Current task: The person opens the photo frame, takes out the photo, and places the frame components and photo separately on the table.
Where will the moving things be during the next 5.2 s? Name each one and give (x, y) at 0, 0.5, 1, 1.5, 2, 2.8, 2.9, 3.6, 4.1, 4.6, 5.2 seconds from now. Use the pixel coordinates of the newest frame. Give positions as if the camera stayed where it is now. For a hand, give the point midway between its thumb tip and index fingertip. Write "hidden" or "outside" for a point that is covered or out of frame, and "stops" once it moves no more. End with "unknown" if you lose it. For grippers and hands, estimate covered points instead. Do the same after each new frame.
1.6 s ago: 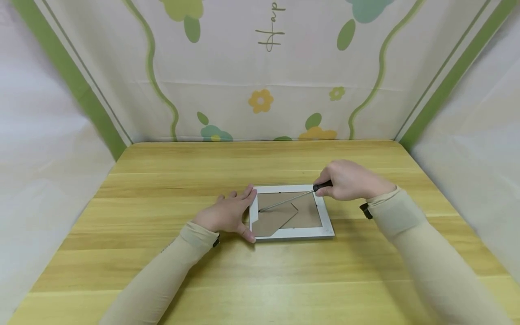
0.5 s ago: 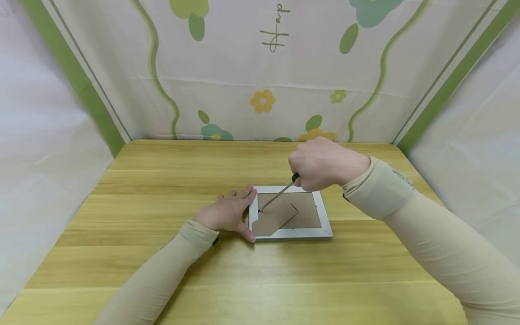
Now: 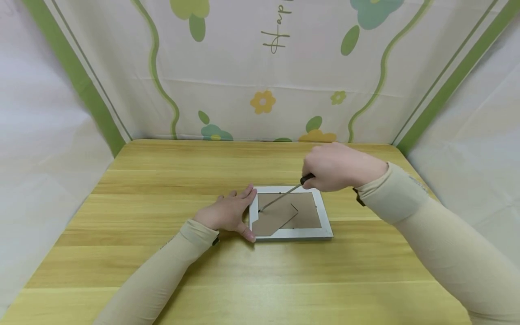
black and yellow screwdriver: (298, 185) (317, 196) (314, 205) (312, 204) (309, 198) (296, 188) (294, 188) (281, 187) (276, 186) (271, 186) (277, 184)
right hand: (314, 187) (327, 197) (324, 208) (323, 209) (318, 200) (311, 191) (310, 189) (295, 183) (289, 184) (281, 181) (288, 184)

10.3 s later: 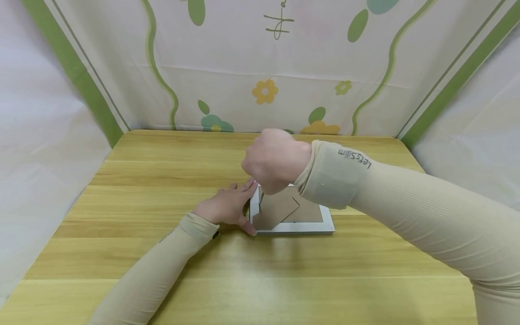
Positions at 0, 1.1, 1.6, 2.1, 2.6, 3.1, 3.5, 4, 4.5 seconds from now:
black and yellow screwdriver: (262, 197) (300, 182) (312, 188) (315, 190) (304, 183) (281, 182) (275, 186) (310, 156) (347, 161)
right hand: (270, 175) (318, 180) (327, 192) (330, 195) (321, 184) (293, 171) (286, 174) (322, 157) (355, 166)

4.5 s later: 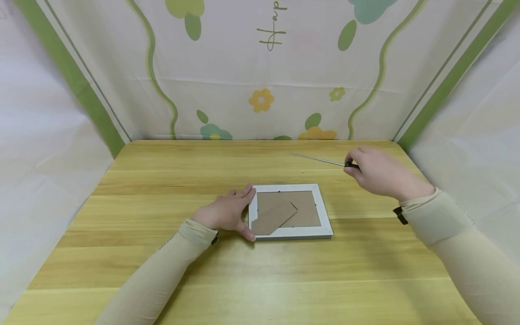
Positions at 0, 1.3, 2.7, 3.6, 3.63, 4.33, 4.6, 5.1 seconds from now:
black and yellow screwdriver: (340, 165) (357, 180) (358, 182) (362, 183) stops
silver and white photo frame: (289, 210) (289, 210) (289, 210) (291, 213) (291, 213) (279, 198) (279, 193) (281, 184)
brown backing board with stand: (287, 209) (287, 209) (287, 209) (289, 211) (289, 211) (279, 197) (279, 193) (280, 189)
right hand: (348, 170) (360, 190) (356, 177) (325, 207) (324, 207) (314, 198) (315, 192) (319, 183)

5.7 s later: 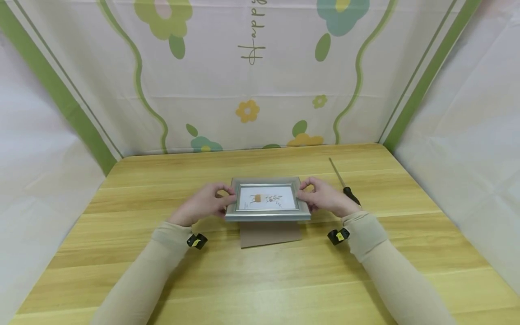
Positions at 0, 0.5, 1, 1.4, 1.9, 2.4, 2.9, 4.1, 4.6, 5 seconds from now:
silver and white photo frame: (267, 199) (269, 211) (268, 211) (268, 208) (266, 198) (275, 181) (286, 163) (296, 166) stops
white deer picture: (266, 198) (268, 210) (267, 210) (268, 226) stops
clear pane: (266, 198) (268, 210) (266, 210) (268, 224) stops
left hand: (235, 200) (235, 207) (235, 206) (236, 205) (235, 191) (238, 177) (258, 167) (268, 171) (269, 174) (263, 175)
right hand: (299, 194) (299, 196) (299, 192) (299, 190) (299, 184) (305, 166) (313, 159) (320, 168) (321, 166) (325, 165)

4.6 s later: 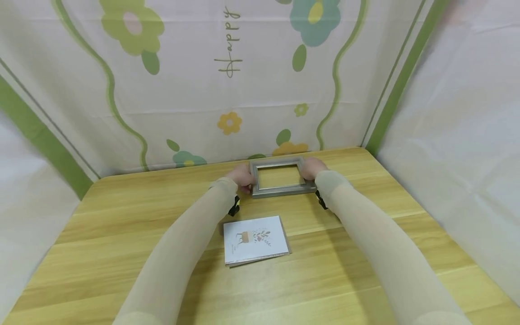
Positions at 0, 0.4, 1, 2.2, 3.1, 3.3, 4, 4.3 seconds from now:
clear pane: (255, 238) (255, 238) (255, 238) (255, 238) (251, 238) (251, 237) (243, 205) (237, 189)
left hand: (254, 185) (247, 187) (224, 204) (228, 234) (230, 230) (231, 233) (218, 212) (213, 193)
right hand: (306, 174) (309, 173) (293, 195) (273, 228) (270, 218) (270, 220) (267, 198) (259, 193)

